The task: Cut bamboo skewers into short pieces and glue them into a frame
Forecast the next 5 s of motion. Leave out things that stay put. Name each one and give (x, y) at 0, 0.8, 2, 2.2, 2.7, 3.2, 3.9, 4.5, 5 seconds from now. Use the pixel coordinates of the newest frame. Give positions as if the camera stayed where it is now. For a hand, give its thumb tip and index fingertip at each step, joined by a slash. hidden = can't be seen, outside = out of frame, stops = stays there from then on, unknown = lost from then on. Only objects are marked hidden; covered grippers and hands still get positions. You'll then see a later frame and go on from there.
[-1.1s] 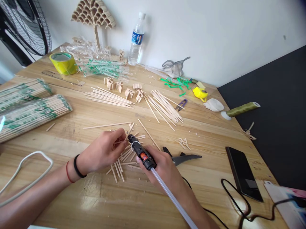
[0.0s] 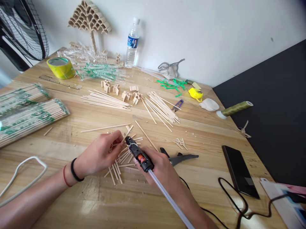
right hand: (138, 161)/(136, 159) (138, 161)/(137, 160) (139, 162)/(137, 161) (139, 162)/(135, 160) (142, 165)/(134, 159) (142, 166)/(133, 159) (141, 164)/(133, 159) (143, 166)/(135, 160) (143, 166)/(134, 160)

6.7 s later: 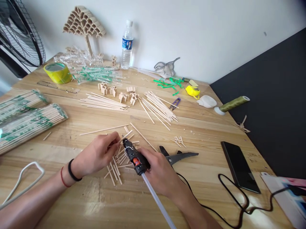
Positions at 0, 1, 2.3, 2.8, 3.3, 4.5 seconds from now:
black hot glue gun: (135, 157) (140, 155) (150, 152) (147, 157) (149, 154) (149, 155)
short bamboo stick piece: (124, 137) (120, 134) (120, 132) stops
left hand: (120, 143)/(118, 149) (118, 137)/(116, 143) stops
right hand: (142, 165)/(132, 158) (142, 162)/(137, 159) (140, 156)/(144, 160) (138, 161)/(142, 164) (139, 158)/(144, 161) (142, 160)/(142, 161)

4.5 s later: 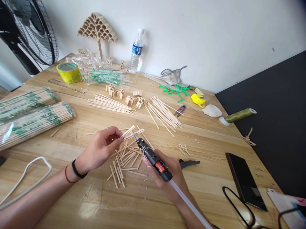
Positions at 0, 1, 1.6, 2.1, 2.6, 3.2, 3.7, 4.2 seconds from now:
black hot glue gun: (154, 160) (157, 156) (155, 158) (155, 158) (153, 160) (152, 161) (150, 162) (147, 163)
right hand: (146, 165)/(147, 166) (149, 158)/(150, 161) (147, 160)/(148, 163) (148, 162)/(148, 163) (146, 163)/(147, 164) (146, 164)/(147, 165) (147, 167)/(146, 168) (146, 168)/(147, 170)

